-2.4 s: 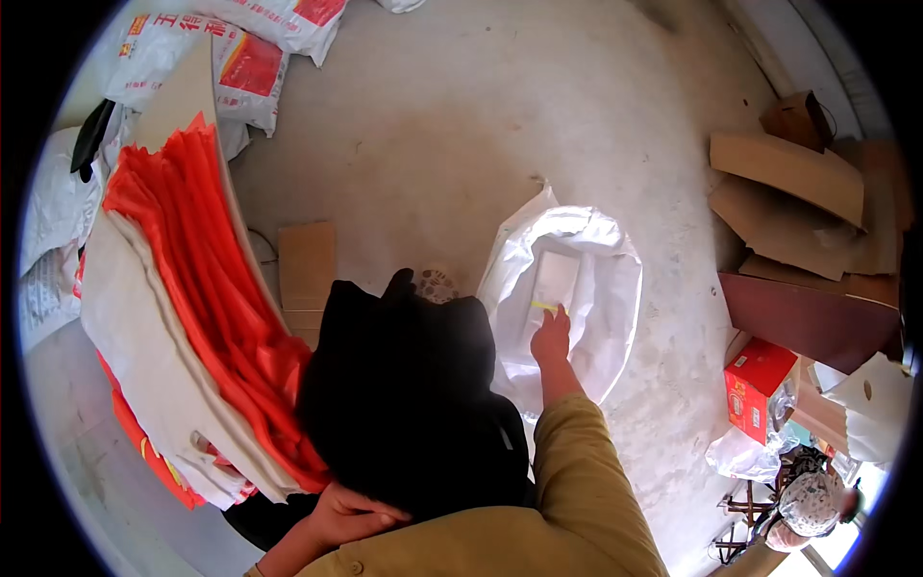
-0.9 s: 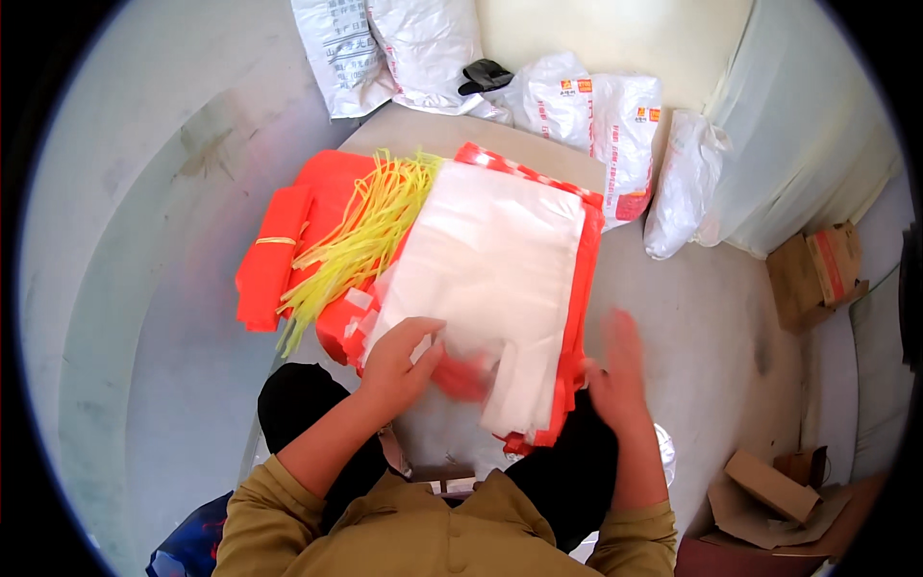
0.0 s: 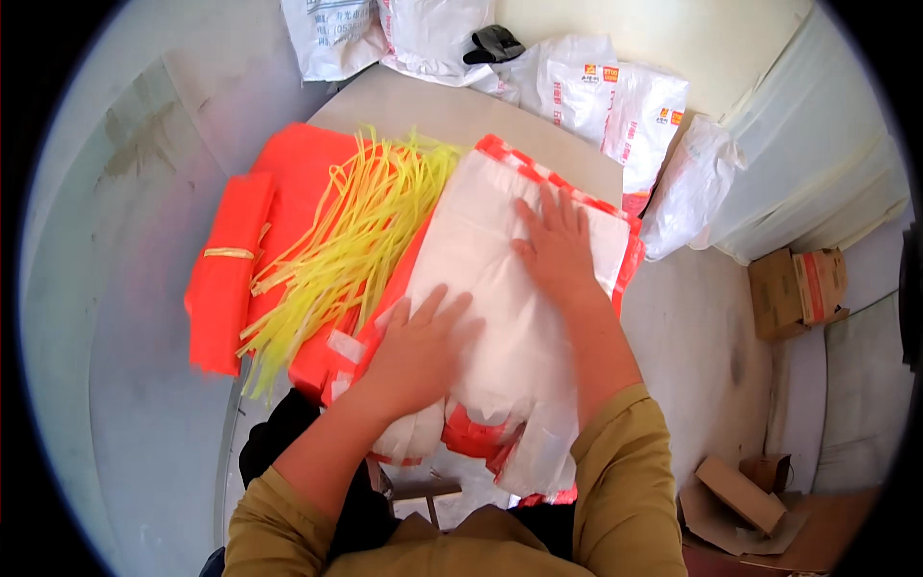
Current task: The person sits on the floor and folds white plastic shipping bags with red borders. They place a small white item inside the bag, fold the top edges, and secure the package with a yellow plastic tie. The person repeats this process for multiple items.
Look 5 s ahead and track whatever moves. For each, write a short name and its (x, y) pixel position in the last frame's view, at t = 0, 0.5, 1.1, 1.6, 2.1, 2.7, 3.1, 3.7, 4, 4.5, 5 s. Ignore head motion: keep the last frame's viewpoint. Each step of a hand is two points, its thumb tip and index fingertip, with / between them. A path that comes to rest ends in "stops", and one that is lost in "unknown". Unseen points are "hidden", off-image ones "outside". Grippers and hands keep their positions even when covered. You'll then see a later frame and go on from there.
batch of white plastic bags with handles: (505, 288) (505, 288) (508, 307) (501, 307) (499, 308) (509, 302) (509, 300) (510, 306) (509, 307) (516, 308) (512, 302)
left hand: (457, 360)/(475, 321) (429, 353)/(449, 319) (471, 374)/(478, 364) (392, 332)/(400, 308) (416, 406)/(393, 326) (448, 376)/(453, 323) (459, 382)/(474, 357) (470, 380)/(477, 368) (471, 380)/(473, 363) (468, 390)/(480, 378) (456, 406)/(478, 395)
right hand: (520, 241)/(525, 202) (524, 404)/(510, 385) (515, 387)/(505, 372) (523, 382)/(512, 364) (522, 385)/(515, 371) (504, 426)/(491, 418) (507, 427)/(496, 416) (579, 371)/(580, 353) (596, 381)/(600, 358) (585, 420)/(565, 416) (531, 376)/(528, 356)

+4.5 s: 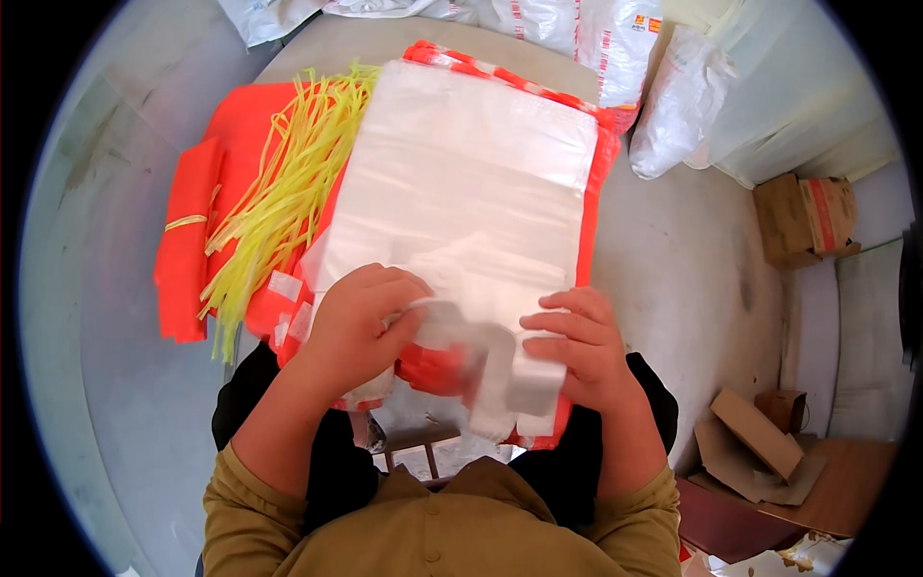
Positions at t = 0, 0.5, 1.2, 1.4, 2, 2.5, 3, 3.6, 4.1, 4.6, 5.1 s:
left hand: (412, 316)/(423, 301) (406, 337)/(426, 321) (404, 341)/(425, 328) (405, 338)/(428, 328) (429, 311)/(431, 299) (422, 318)/(440, 291) (393, 299)/(413, 276) (372, 283)/(369, 276) (375, 239)/(368, 239) (347, 241)/(341, 220) (365, 287)/(362, 244)
right hand: (562, 346)/(530, 339) (490, 295)/(485, 271) (475, 298)/(467, 265) (466, 296)/(458, 270) (477, 310)/(477, 300) (474, 327)/(457, 305) (487, 314)/(472, 292) (509, 280)/(510, 281) (544, 273)/(547, 232) (551, 263)/(552, 253) (539, 306)/(543, 253)

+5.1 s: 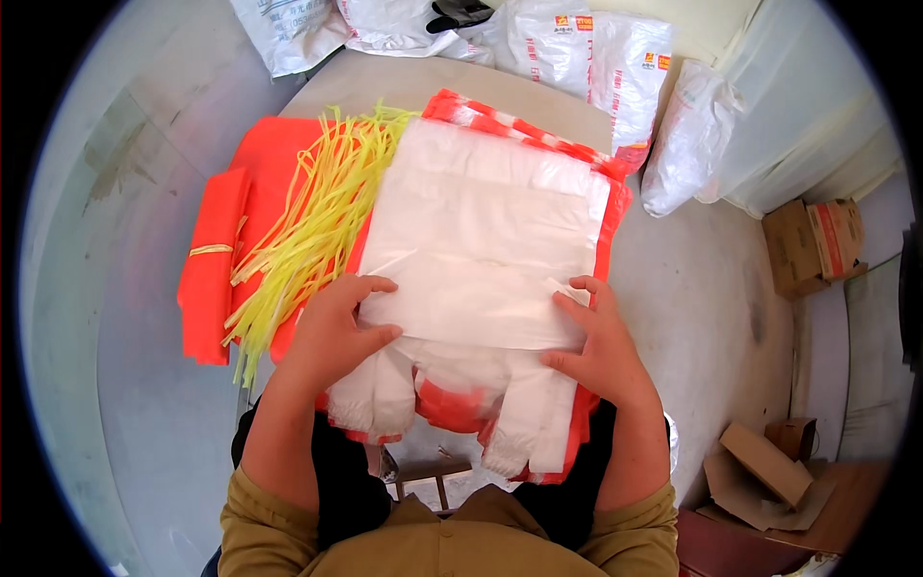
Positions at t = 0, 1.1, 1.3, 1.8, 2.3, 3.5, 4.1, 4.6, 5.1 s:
batch of white plastic bags with handles: (479, 264) (486, 263) (484, 300) (492, 274) (492, 280) (483, 281) stops
left hand: (390, 330)/(388, 289) (370, 317)/(383, 298) (371, 306)/(374, 297) (394, 266)/(378, 213) (390, 266)/(385, 231) (365, 277)/(374, 276) (362, 281)/(375, 282) (368, 273)/(376, 281) (374, 280)/(369, 285)
right hand: (553, 351)/(558, 301) (582, 337)/(568, 314) (583, 329)/(580, 316) (589, 275)/(584, 270) (595, 274)/(598, 257) (603, 323)/(602, 283) (602, 324)/(599, 284) (600, 321)/(599, 282) (594, 319)/(595, 280)

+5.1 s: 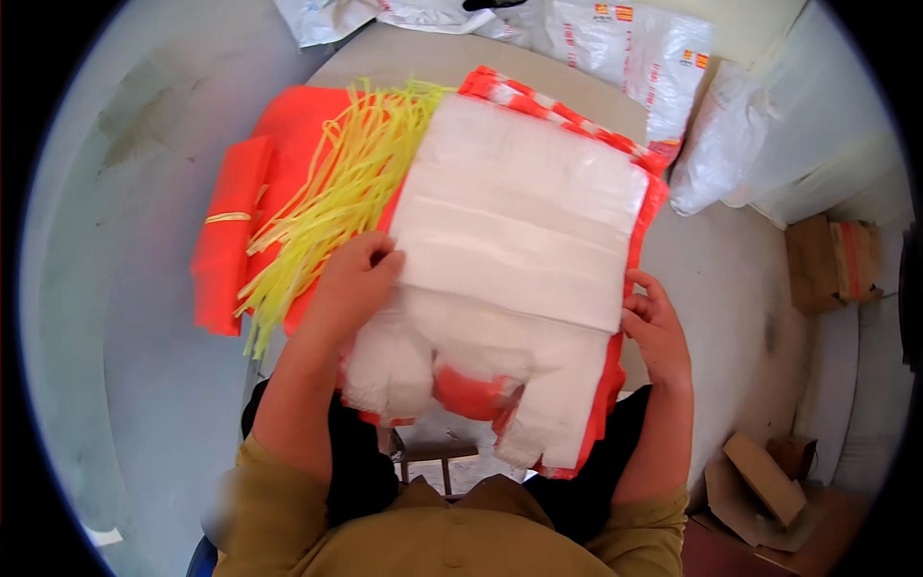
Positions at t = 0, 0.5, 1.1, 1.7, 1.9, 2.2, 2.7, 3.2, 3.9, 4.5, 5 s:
batch of white plastic bags with handles: (512, 267) (511, 264) (511, 264) (511, 265) (512, 265) (513, 267) (511, 273) (521, 260) (572, 273) (566, 307) (567, 310)
left hand: (397, 257)/(391, 262) (393, 253)/(390, 264) (394, 253)/(388, 266) (395, 251)/(386, 263) (397, 252)/(388, 266) (397, 253)/(389, 265) (425, 281)/(437, 243) (436, 288)/(462, 253) (512, 336)/(514, 297) (523, 379)/(550, 322) (523, 384)/(547, 333)
right hand: (619, 314)/(623, 273) (618, 310)/(623, 271) (610, 305)/(617, 271) (619, 306)/(618, 285) (618, 303)/(617, 284) (617, 304)/(618, 285) (599, 327)/(598, 292) (596, 313)/(586, 285) (645, 286)/(628, 240) (599, 311)/(606, 288) (587, 310)/(593, 307)

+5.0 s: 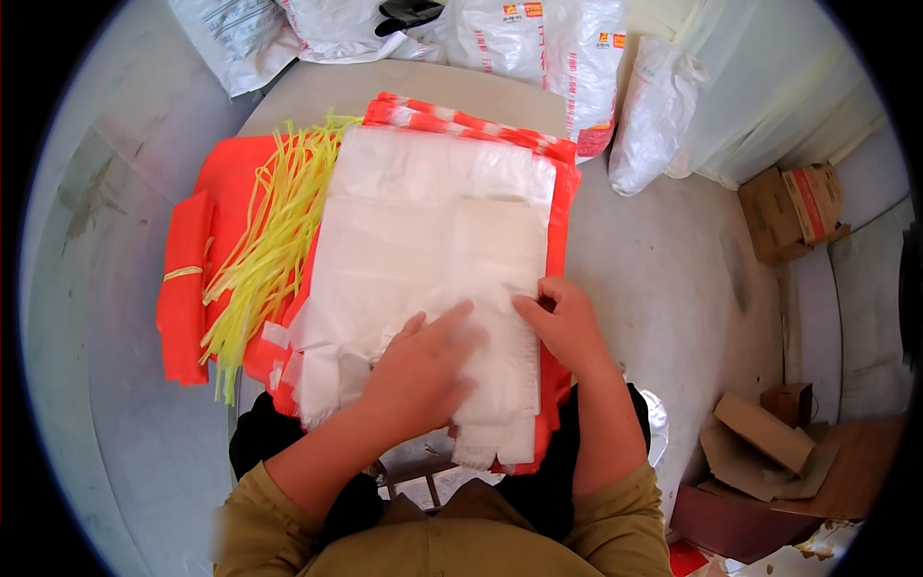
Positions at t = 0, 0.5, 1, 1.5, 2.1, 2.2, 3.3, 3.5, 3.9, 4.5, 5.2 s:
batch of white plastic bags with handles: (498, 310) (499, 316) (493, 310) (496, 312) (496, 314) (498, 314) (518, 321) (519, 320) (533, 323) (557, 317) (573, 319)
yellow plastic tie: hidden hidden hidden hidden hidden hidden hidden hidden hidden (243, 222) (252, 240)
left hand: (466, 388)/(478, 335) (476, 402)/(491, 337) (483, 416)/(514, 373) (483, 422)/(515, 386) (480, 426)/(515, 391) (482, 425)/(515, 391) (487, 440)/(521, 400) (489, 440)/(524, 400) (492, 453)/(515, 396) (228, 261)/(227, 249) (258, 281)/(253, 274)
right hand: (520, 306)/(529, 302) (513, 313)/(524, 256) (513, 280)/(499, 250) (506, 277)/(506, 242) (536, 296)/(550, 262) (535, 306)/(551, 268) (544, 327)/(558, 279) (541, 324)/(561, 275) (547, 317)/(564, 274) (567, 317)/(567, 288) (582, 315)/(581, 284)

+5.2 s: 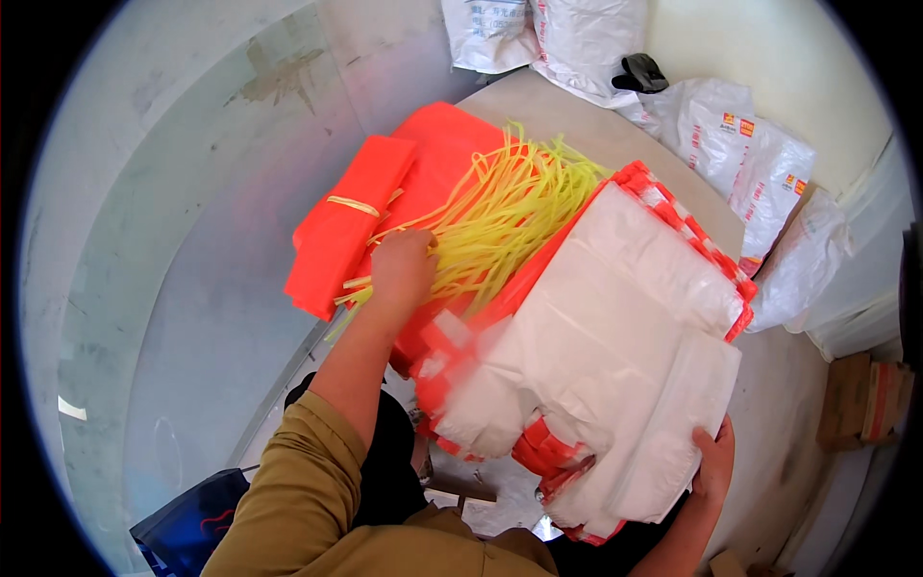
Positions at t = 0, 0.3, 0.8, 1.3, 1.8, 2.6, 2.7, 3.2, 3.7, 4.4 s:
batch of white plastic bags with handles: (681, 430) (678, 432) (671, 420) (637, 452) (644, 436) (642, 433) (649, 439) (658, 448) stops
yellow plastic tie: (446, 216) (450, 207) (575, 286) (596, 351) (606, 351) (615, 362) (619, 367) (631, 386) (632, 411) (647, 436)
left hand: (432, 257)/(430, 247) (429, 240)/(426, 236) (555, 331)/(555, 332) (641, 449)/(652, 429) (613, 440)/(606, 408) (589, 450)/(610, 395) (586, 456)/(614, 404) (581, 361)/(595, 353) (584, 407)/(593, 399) (590, 413)/(601, 410)
right hand: (695, 431)/(703, 404) (697, 433)/(704, 405) (698, 423)/(691, 391) (656, 447)/(650, 403) (662, 429)/(664, 396) (682, 445)/(682, 437) (674, 441)/(676, 430) (671, 432)/(666, 431) (681, 441)/(678, 438) (687, 463)/(679, 461)

